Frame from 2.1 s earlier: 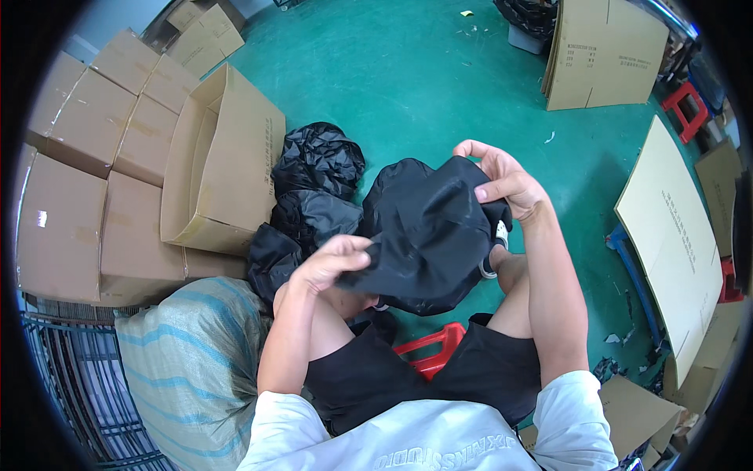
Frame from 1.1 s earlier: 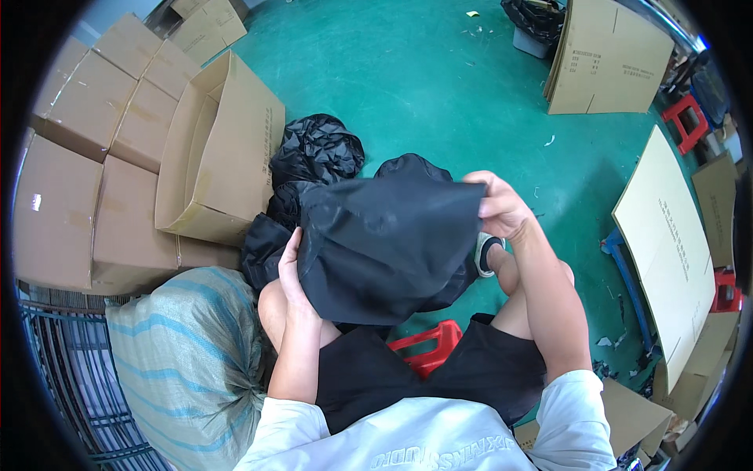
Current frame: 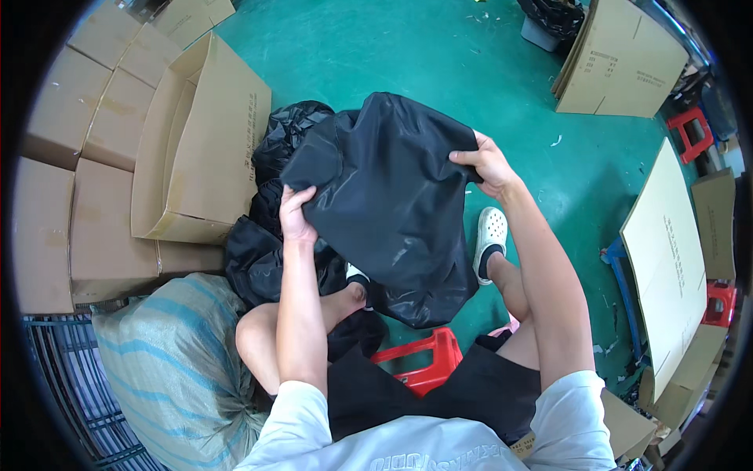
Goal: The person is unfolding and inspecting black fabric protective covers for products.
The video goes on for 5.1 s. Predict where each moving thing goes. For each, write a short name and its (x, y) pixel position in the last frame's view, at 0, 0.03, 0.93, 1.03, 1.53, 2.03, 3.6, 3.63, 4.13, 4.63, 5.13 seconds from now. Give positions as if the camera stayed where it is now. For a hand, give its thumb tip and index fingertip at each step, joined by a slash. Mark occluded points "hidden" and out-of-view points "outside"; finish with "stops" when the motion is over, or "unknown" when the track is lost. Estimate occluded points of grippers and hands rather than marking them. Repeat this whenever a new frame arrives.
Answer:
black fabric cover: (386, 188) (386, 187) (402, 181) (411, 200) (413, 214) (420, 234) (414, 239) (414, 237) (420, 245) (416, 241) (416, 239)
left hand: (320, 189)/(312, 162) (321, 183)/(313, 158) (344, 167)/(343, 163) (353, 180)/(363, 182) (368, 218)/(376, 219) (373, 274)/(370, 277) (361, 292)/(370, 290) (350, 289)/(359, 286) (412, 187)/(395, 165) (384, 157)/(379, 162) (434, 190)/(412, 163)
right hand: (453, 160)/(444, 135) (453, 152)/(446, 130) (454, 151)/(451, 142) (458, 169)/(459, 166) (457, 209)/(453, 206) (473, 259)/(486, 261) (484, 290)/(471, 292) (484, 290)/(471, 293) (451, 220)/(456, 210) (441, 231)/(443, 201) (457, 226)/(458, 200)

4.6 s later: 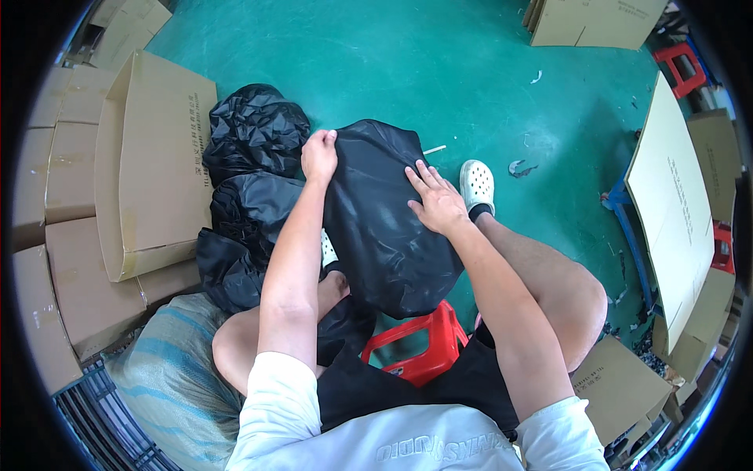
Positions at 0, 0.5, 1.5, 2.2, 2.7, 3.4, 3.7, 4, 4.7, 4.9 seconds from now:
black fabric cover: hidden hidden hidden (230, 263) (218, 274) (104, 283) (114, 230) (315, 194) (348, 177) (353, 161)
left hand: (332, 130)/(329, 136) (395, 157)/(365, 131) (395, 252)/(380, 232) (261, 273)/(238, 262) (193, 280)/(201, 278) (60, 287)/(59, 284) (67, 218)/(69, 212) (409, 202)/(397, 204) (517, 292)/(490, 286) (516, 321)/(482, 301)
right hand: (412, 203)/(407, 167) (421, 204)/(420, 170) (445, 213)/(448, 186) (442, 212)/(438, 180) (405, 218)/(402, 185) (399, 217)/(394, 184) (372, 226)/(363, 173) (365, 190)/(355, 151) (390, 152)/(386, 136) (406, 136)/(398, 117)

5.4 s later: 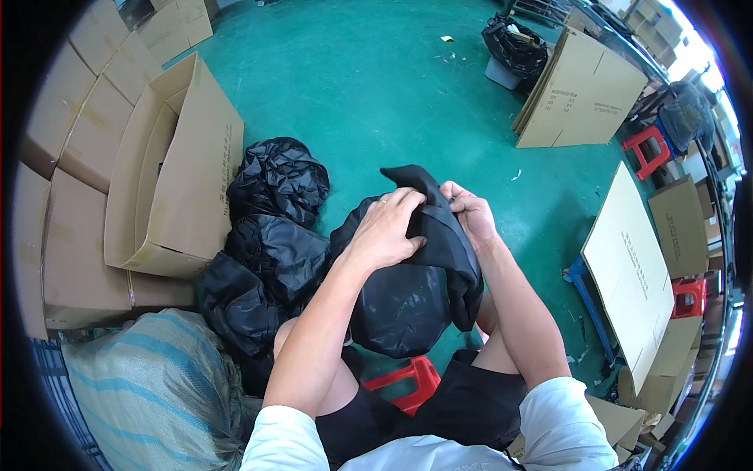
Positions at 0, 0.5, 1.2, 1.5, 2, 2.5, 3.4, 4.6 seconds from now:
black fabric cover: (441, 235) (394, 184) (386, 260) (387, 260) (382, 228) (419, 262) (389, 225) (404, 228)
left hand: (421, 234)/(422, 202) (325, 158)/(342, 156) (349, 170)/(379, 185) (364, 172)/(403, 202) (349, 166)/(352, 183) (409, 232)/(411, 188) (376, 187)/(363, 198) (371, 175)/(362, 197)
right hand: (451, 207)/(449, 195) (443, 204)/(427, 192) (405, 218)/(384, 250) (390, 234)/(390, 211) (454, 188)/(449, 191) (436, 215)/(428, 225) (457, 183)/(456, 180) (472, 181)/(457, 188)

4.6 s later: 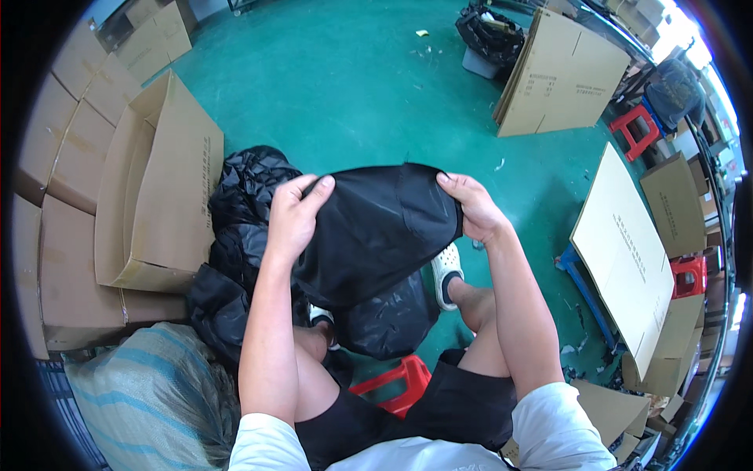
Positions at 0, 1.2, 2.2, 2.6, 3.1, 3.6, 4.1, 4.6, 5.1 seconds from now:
black fabric cover: (371, 230) (375, 227) (372, 227) (369, 227) (379, 221) (382, 220) (378, 221) stops
left hand: (330, 179)/(324, 201) (336, 191)/(335, 187) (337, 192)/(336, 185) (336, 191)/(335, 184) (355, 199)/(352, 190) (345, 201)/(343, 191) (329, 192)/(326, 186) stops
right hand: (440, 175)/(424, 184) (439, 178)/(425, 182) (435, 185)/(445, 187) (433, 183)/(445, 187) (456, 179)/(459, 181) (448, 175)/(452, 170) (442, 182)/(446, 186) (451, 180)/(454, 182) (442, 183)/(437, 168)

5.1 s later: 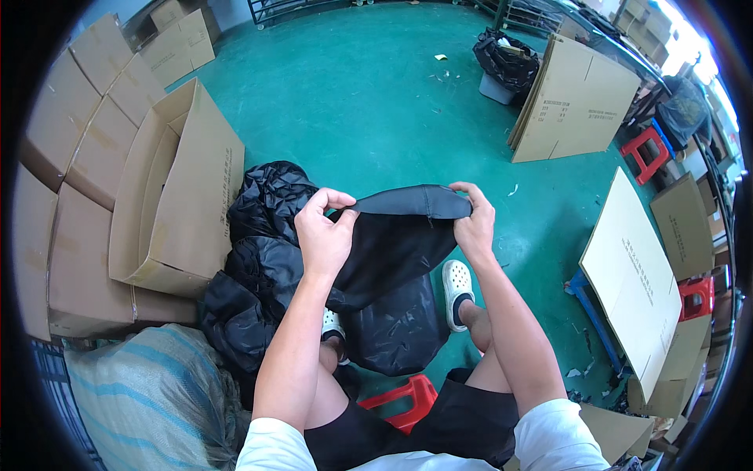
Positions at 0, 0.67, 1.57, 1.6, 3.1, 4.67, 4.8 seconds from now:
black fabric cover: (392, 240) (384, 241) (378, 238) (378, 238) (389, 247) (391, 172) (401, 170)
left hand: (353, 206)/(349, 202) (346, 200)/(341, 197) (342, 196)/(336, 194) (342, 196)/(335, 194) (346, 192)/(345, 198) (350, 194)/(344, 196) (328, 187)/(324, 192)
right hand: (458, 206)/(454, 191) (438, 212)/(439, 196) (449, 219)/(435, 199) (449, 219)/(435, 200) (441, 208)/(424, 214) (471, 168)/(401, 143) (483, 158)/(420, 133)

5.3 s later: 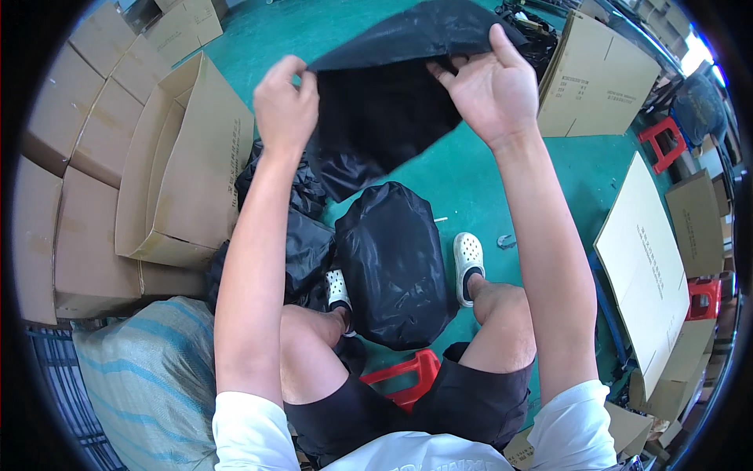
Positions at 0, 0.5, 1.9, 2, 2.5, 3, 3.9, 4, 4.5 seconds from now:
black fabric cover: (388, 94) (391, 242) (420, 348) (406, 355) (370, 339) (397, 315) (395, 331) (398, 323) (394, 293)
left hand: (308, 72)/(304, 74) (345, 268)/(345, 267) (297, 260)/(311, 239) (291, 271)/(307, 253) (328, 331)/(353, 305) (304, 304)/(321, 300) (276, 290)/(303, 289) (278, 291)/(306, 289) (316, 263)/(334, 263)
right hand: (497, 28)/(458, 11) (436, 293)/(423, 294) (518, 387)/(482, 379) (491, 414)/(464, 407) (410, 309)/(408, 260) (470, 256)/(451, 256) (486, 302)/(465, 286) (497, 324)/(469, 291) (440, 249)/(438, 249)

